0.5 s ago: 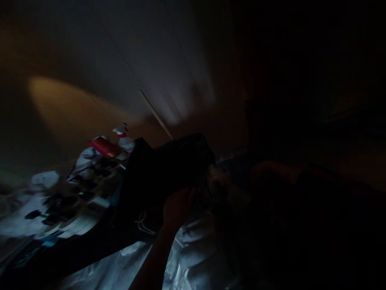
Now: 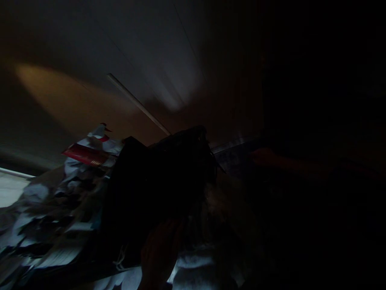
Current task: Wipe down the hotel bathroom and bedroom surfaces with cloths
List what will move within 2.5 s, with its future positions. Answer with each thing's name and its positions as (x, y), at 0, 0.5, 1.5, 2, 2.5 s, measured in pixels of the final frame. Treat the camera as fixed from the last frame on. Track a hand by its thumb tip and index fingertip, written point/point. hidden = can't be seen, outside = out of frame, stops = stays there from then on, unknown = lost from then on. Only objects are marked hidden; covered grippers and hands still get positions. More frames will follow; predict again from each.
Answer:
left hand: (176, 232)/(180, 223) (216, 163)/(210, 157) (158, 254)/(164, 238) unknown
right hand: (253, 161)/(248, 160) (213, 154)/(212, 152) unknown

